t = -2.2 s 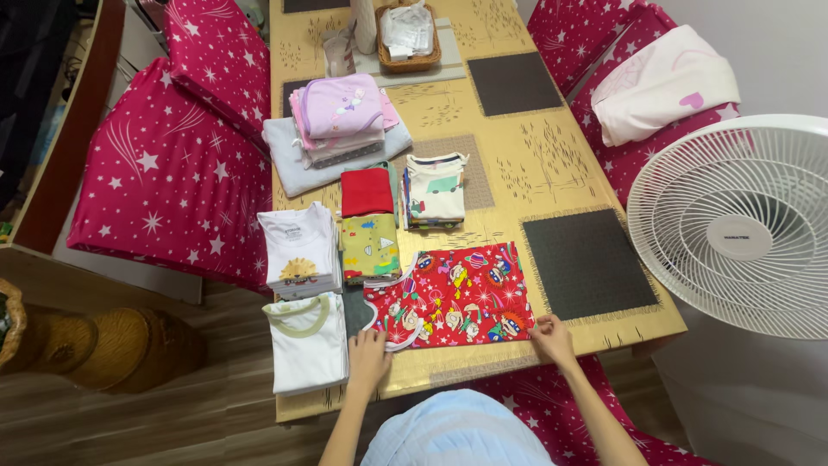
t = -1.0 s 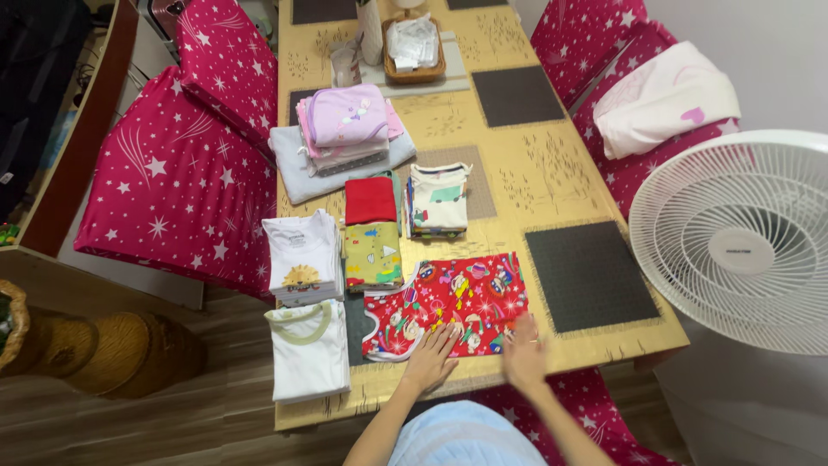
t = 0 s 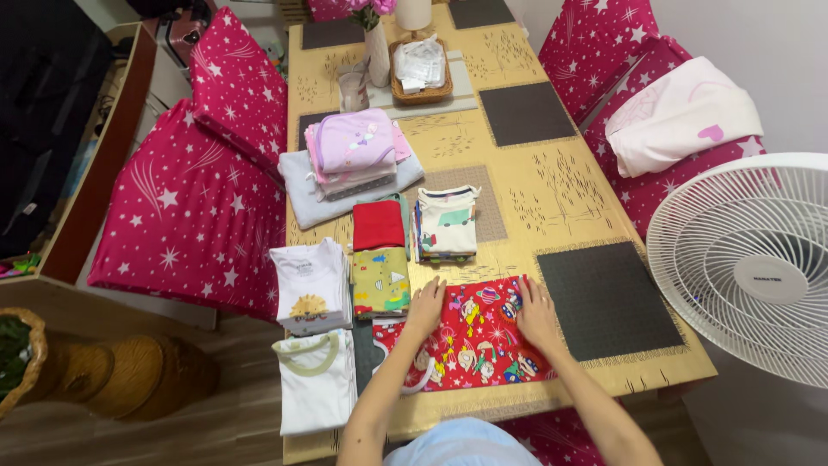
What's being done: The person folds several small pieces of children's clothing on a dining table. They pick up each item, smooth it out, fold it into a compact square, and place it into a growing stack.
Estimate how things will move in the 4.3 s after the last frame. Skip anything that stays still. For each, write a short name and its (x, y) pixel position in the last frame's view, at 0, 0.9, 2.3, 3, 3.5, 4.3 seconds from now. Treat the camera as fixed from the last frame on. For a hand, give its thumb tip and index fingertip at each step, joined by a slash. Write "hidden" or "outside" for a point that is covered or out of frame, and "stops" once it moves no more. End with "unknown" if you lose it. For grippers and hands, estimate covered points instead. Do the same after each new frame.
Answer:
red cartoon-print tank top: (471, 334) (466, 348) (468, 345) (464, 348) (468, 348) (513, 344)
left hand: (437, 312)/(443, 281) (433, 342)/(440, 334) (466, 344)/(458, 315) (440, 340)/(436, 320) (388, 327)/(374, 321) (497, 309)/(491, 310)
right hand: (521, 308)/(522, 277) (541, 333)/(541, 325) (526, 314)/(546, 297) (532, 328)/(551, 329) (419, 389)/(414, 371) (515, 355)/(520, 349)

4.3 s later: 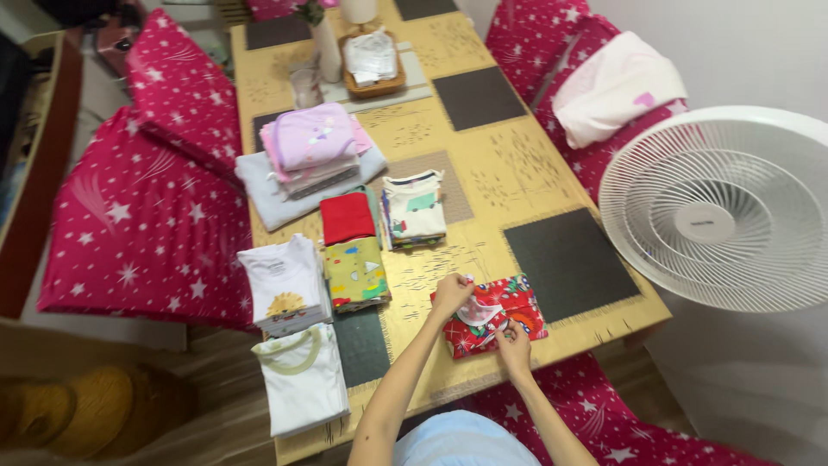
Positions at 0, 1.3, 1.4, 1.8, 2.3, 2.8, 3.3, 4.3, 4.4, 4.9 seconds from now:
red cartoon-print tank top: (492, 316) (469, 306) (470, 309) (472, 330) (474, 325) (467, 318) (470, 320) (435, 332) (423, 318) (358, 257)
left hand: (474, 284)/(468, 286) (440, 343)/(435, 341) (441, 349)/(437, 347) (444, 379)/(443, 365) (450, 299)/(443, 298) (455, 297)/(453, 283) (469, 321)/(461, 295) (433, 321)/(421, 306) (417, 310)/(408, 297) (337, 253)/(324, 248)
right hand: (495, 326)/(499, 320) (498, 338)/(502, 336) (496, 351)/(511, 336) (506, 379)/(509, 367) (502, 307)/(508, 300) (481, 312)/(486, 290) (474, 316)/(485, 294) (451, 299)/(479, 283) (437, 298)/(455, 287) (371, 256)/(378, 246)

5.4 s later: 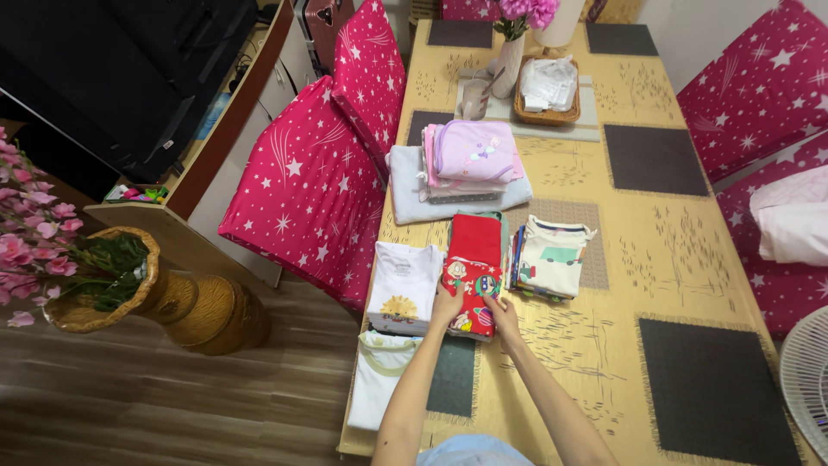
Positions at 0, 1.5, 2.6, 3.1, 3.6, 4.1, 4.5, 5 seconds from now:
red cartoon-print tank top: (471, 295) (526, 319) (548, 242) (546, 244) (561, 249) (556, 257) stops
left hand: (464, 281)/(439, 272) (517, 305)/(507, 301) (551, 237)/(546, 218) (549, 238)/(542, 219) (509, 274)/(498, 249) (504, 338)/(506, 332) (404, 289)/(423, 266) (392, 309)/(437, 285)
right hand: (485, 291)/(499, 294) (545, 311)/(544, 309) (549, 243)/(561, 222) (546, 240)/(557, 220) (525, 279)/(543, 252) (533, 321)/(523, 304) (635, 316)/(598, 284) (602, 325)/(570, 301)

